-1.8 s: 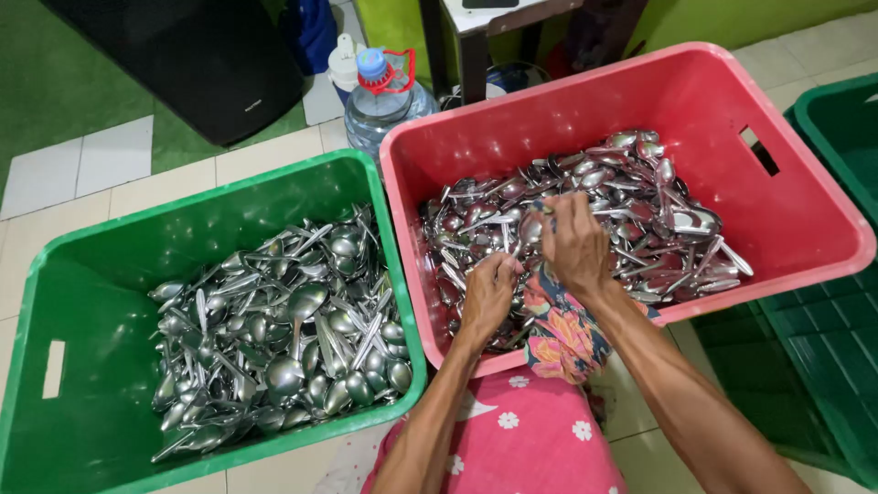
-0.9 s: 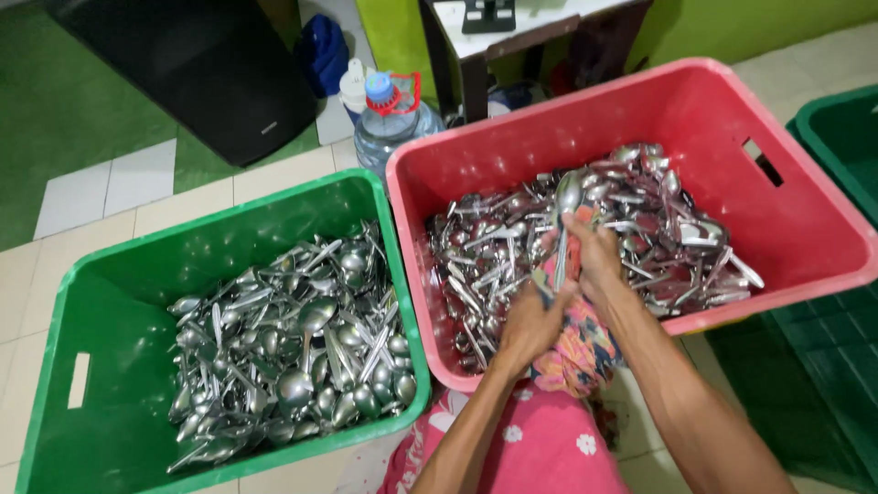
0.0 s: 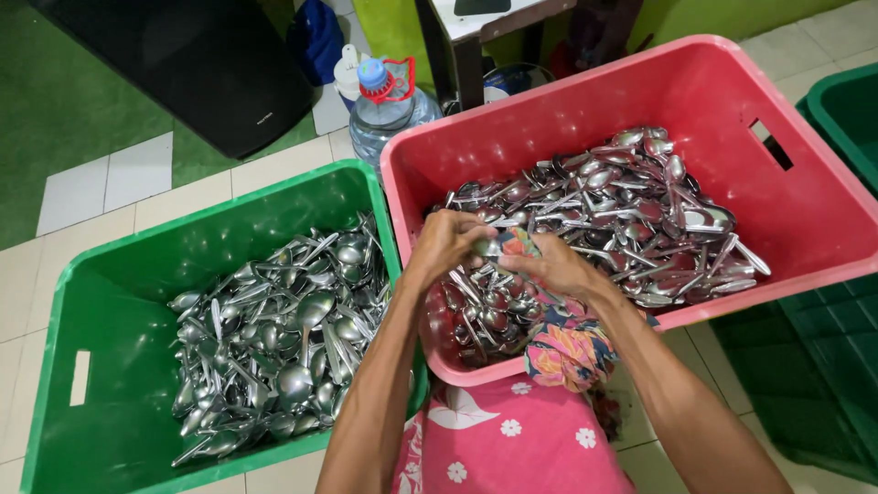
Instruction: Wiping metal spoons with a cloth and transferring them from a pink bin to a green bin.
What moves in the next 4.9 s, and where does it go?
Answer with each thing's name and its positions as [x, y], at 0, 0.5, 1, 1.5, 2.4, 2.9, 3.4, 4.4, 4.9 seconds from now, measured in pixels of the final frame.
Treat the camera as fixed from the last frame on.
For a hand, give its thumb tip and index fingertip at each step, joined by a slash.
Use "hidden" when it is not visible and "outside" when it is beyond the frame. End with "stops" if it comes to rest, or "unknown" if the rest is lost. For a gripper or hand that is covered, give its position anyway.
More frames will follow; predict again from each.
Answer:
bunch of metal spoons: [491, 248] [499, 238] [480, 244] [467, 243] [507, 274] [491, 233] [449, 225] [479, 259] [482, 265]
left hand: [494, 236]/[493, 240] [501, 224]/[499, 234] [471, 219]/[471, 225] [439, 189]/[459, 190] [487, 217]/[518, 220] [462, 194]/[490, 191] [419, 191]/[445, 191] [484, 269]/[475, 240] [475, 268]/[483, 286]
right hand: [507, 264]/[512, 268] [500, 253]/[496, 229] [513, 281]/[513, 281] [504, 299]/[505, 296] [536, 223]/[538, 211] [506, 248]/[496, 267] [509, 249]/[509, 265] [515, 264]/[514, 250] [492, 249]/[485, 221]

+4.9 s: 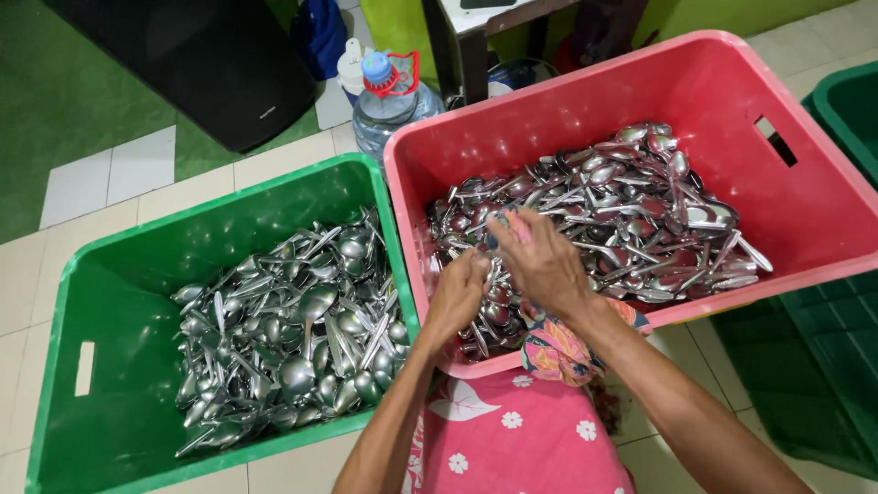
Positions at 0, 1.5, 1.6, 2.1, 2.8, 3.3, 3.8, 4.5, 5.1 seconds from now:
floral cloth: [561, 343] [565, 318] [562, 316] [563, 319] [557, 334] [557, 340] [561, 339] [568, 331] [560, 335]
bunch of metal spoons: hidden hidden hidden hidden [475, 255] [483, 262] [488, 264] [530, 200] [480, 220]
left hand: [480, 261]/[488, 279] [507, 249]/[505, 252] [517, 243]/[516, 247] [521, 240]/[520, 245] [474, 256]/[474, 260] [467, 243]/[470, 247] [460, 240]/[467, 245] [554, 295]/[545, 306] [500, 227]/[530, 231]
right hand: [497, 242]/[490, 213] [581, 202]/[579, 216] [558, 206]/[561, 222] [560, 204]/[563, 209] [517, 216]/[516, 216] [500, 274]/[502, 265] [525, 292]/[525, 291] [539, 232]/[544, 240] [519, 272]/[520, 270]

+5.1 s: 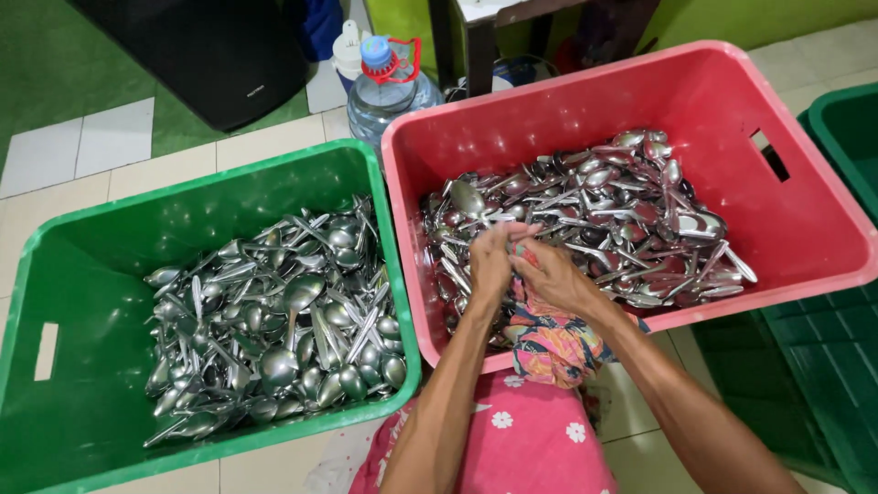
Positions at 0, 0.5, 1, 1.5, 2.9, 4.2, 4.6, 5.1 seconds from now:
floral cloth: [553, 333] [562, 332] [561, 328] [559, 314] [551, 327] [554, 356] [557, 344] [554, 346]
bunch of metal spoons: [481, 214] [515, 249] [529, 241] [521, 238] [528, 223] [464, 241] [442, 199] [490, 214]
left hand: [501, 222]/[531, 228] [505, 253]/[520, 268] [512, 262]/[527, 279] [499, 264]/[522, 272] [515, 249]/[519, 250] [428, 183]/[448, 190] [434, 164]/[434, 169] [474, 174]/[482, 169]
right hand: [517, 268]/[517, 267] [537, 240]/[527, 221] [551, 229]/[548, 206] [580, 212]/[580, 201] [518, 233]/[522, 227] [493, 282]/[486, 250] [524, 253]/[518, 237] [507, 257]/[501, 222]

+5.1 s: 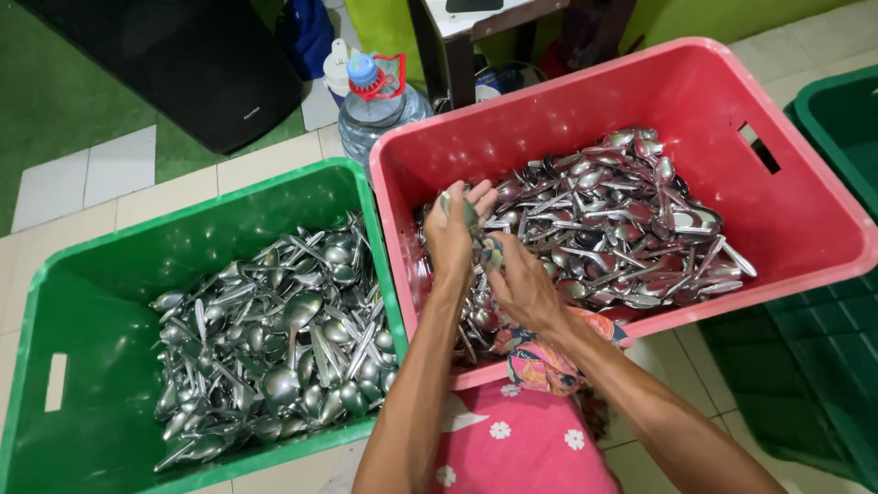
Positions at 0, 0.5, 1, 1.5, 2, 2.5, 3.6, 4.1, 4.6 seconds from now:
floral cloth: [547, 357] [549, 357] [550, 366] [550, 336] [550, 338] [550, 339] [549, 340] [558, 346] [557, 351]
bunch of metal spoons: [473, 226] [456, 224] [485, 271] hidden hidden hidden hidden hidden hidden
left hand: [454, 189]/[463, 181] [460, 227]/[480, 223] [483, 282]/[487, 277] [348, 260]/[316, 233] [503, 289]/[501, 291] [505, 293]/[507, 290] [495, 286]/[481, 293] [490, 260]/[501, 258] [494, 270]/[499, 271]
right hand: [495, 268]/[486, 233] [508, 241]/[505, 209] [490, 268]/[492, 257] [545, 225]/[555, 218] [537, 230]/[546, 222] [530, 230]/[539, 222] [529, 230]/[539, 223] [512, 240]/[507, 223] [500, 260]/[499, 246]

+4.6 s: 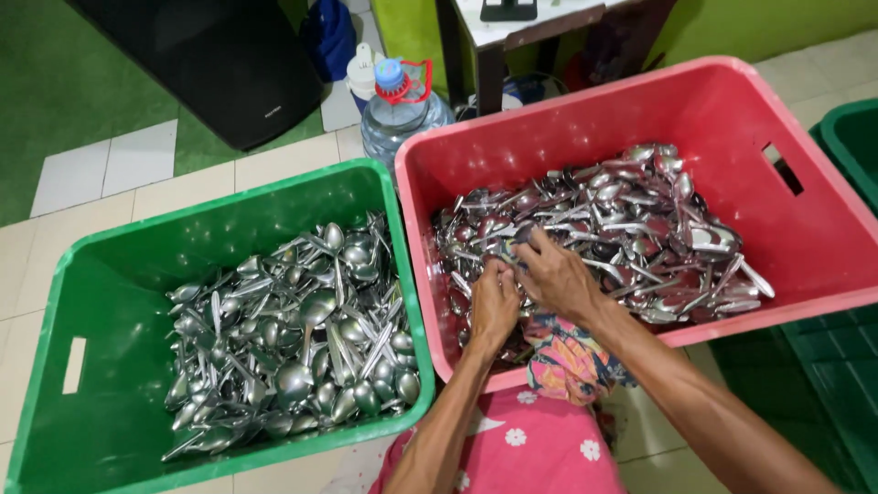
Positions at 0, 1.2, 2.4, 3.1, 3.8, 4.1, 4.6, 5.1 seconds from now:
floral cloth: [568, 360] [569, 343] [585, 344] [574, 353] [569, 357] [562, 372] [566, 365] [565, 359]
bunch of metal spoons: [506, 258] [521, 247] [592, 200] [516, 228] [505, 231] [484, 257] [492, 250] [525, 246]
left hand: [510, 276]/[515, 277] [507, 277]/[516, 275] [582, 231]/[577, 245] [501, 203]/[527, 211] [482, 197]/[512, 215] [450, 203]/[469, 214] [461, 204]/[466, 196] [526, 222]/[537, 237]
right hand: [516, 267]/[516, 253] [550, 224]/[541, 210] [577, 212]/[572, 222] [518, 245]/[514, 260] [548, 221]/[536, 207] [501, 294]/[479, 250] [517, 255]/[527, 260] [544, 228]/[536, 213]

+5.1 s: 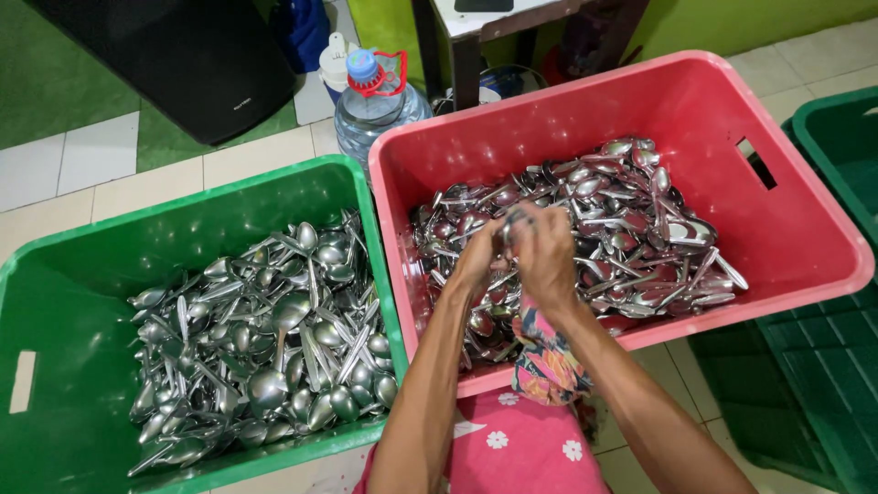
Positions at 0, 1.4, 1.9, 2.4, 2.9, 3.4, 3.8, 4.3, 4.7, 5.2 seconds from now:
floral cloth: [547, 357] [544, 354] [549, 360] [547, 349] [544, 349] [547, 337] [548, 343] [545, 359] [546, 356] [545, 341]
bunch of metal spoons: [505, 242] [466, 255] [470, 235] hidden hidden hidden hidden hidden hidden hidden
bunch of metal spoons: hidden hidden hidden hidden hidden hidden [455, 251] [482, 266] [494, 259] [506, 251]
left hand: [506, 217]/[518, 232] [432, 204]/[446, 191] [461, 203]/[459, 203] [338, 168]/[323, 138] [474, 263]/[473, 270] [481, 268]/[483, 277] [463, 261]/[452, 259] [470, 283]/[481, 296] [476, 294]/[485, 307] [477, 289]/[491, 298]
right hand: [524, 223]/[515, 208] [490, 300]/[484, 289] [515, 239]/[517, 201] [519, 242]/[520, 222] [533, 238]/[535, 219] [533, 227]/[538, 207] [532, 227]/[543, 208] [504, 244]/[498, 231] [520, 235]/[516, 222] [538, 220]/[533, 206]

